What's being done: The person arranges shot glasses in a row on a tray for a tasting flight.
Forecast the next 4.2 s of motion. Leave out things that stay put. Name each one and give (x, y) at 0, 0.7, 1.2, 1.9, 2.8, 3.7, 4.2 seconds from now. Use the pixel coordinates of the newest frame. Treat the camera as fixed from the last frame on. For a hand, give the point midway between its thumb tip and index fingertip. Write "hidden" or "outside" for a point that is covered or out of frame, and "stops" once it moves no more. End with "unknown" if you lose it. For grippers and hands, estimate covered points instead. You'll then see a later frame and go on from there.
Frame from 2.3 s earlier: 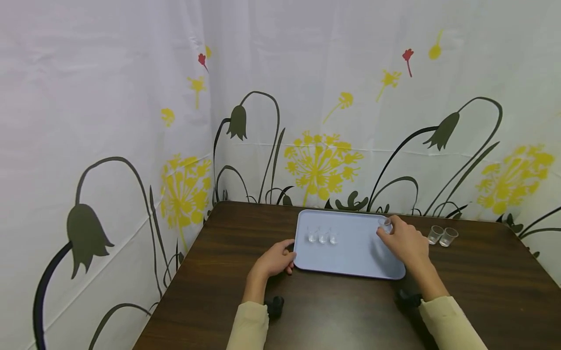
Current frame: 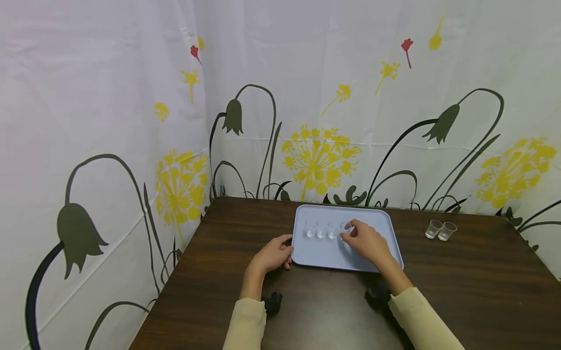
right hand: (332, 231) (331, 231) (334, 232) (375, 221) (386, 227) (388, 224) (403, 218)

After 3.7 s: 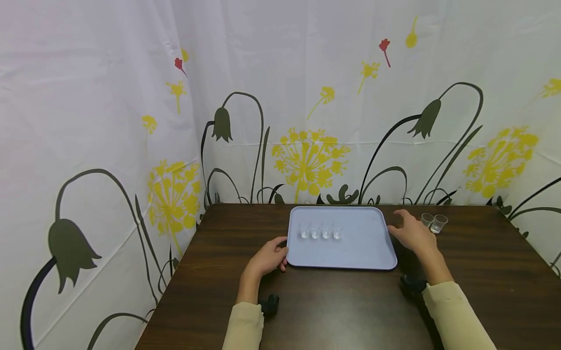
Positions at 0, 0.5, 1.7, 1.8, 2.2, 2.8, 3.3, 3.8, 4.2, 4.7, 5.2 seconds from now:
clear shot glass: (426, 221) hidden (426, 222) (426, 223) (419, 222) (416, 224) (413, 220) (398, 218) (388, 220) (363, 228) (354, 230)
right hand: (381, 220) (394, 214) (414, 217) (414, 218) (407, 219) (403, 220) (399, 218) (384, 215) (371, 221) (349, 227) (340, 228)

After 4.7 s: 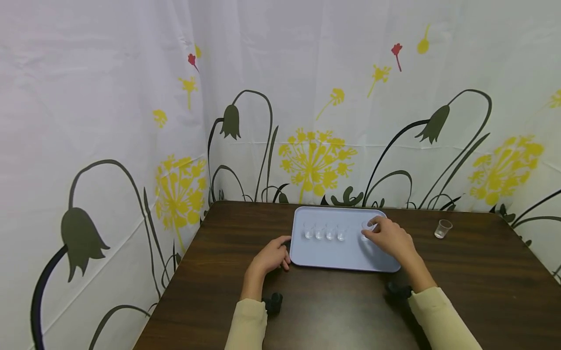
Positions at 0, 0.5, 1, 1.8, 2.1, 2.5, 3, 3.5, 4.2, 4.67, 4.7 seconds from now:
clear shot glass: (368, 229) (359, 232) (355, 233) stops
right hand: (354, 229) (344, 230) (342, 230) (341, 230) (341, 230) (343, 230) (367, 223) (407, 207) (411, 221) stops

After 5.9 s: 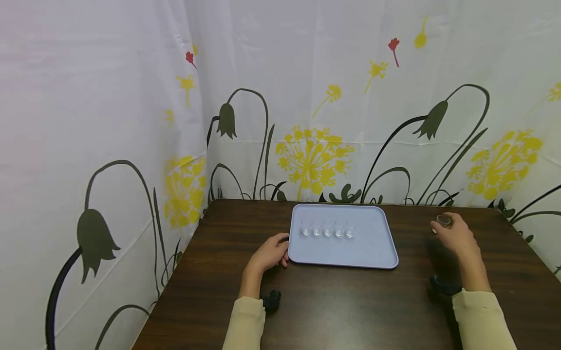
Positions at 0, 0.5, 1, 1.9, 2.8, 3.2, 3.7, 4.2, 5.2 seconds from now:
clear shot glass: (442, 224) (441, 224) (439, 224) (436, 227) (409, 222) (397, 222) (380, 228) (369, 231) (365, 232)
right hand: (428, 217) (430, 218) (426, 221) (423, 221) (395, 216) (382, 218) (365, 224) (356, 227) (353, 229)

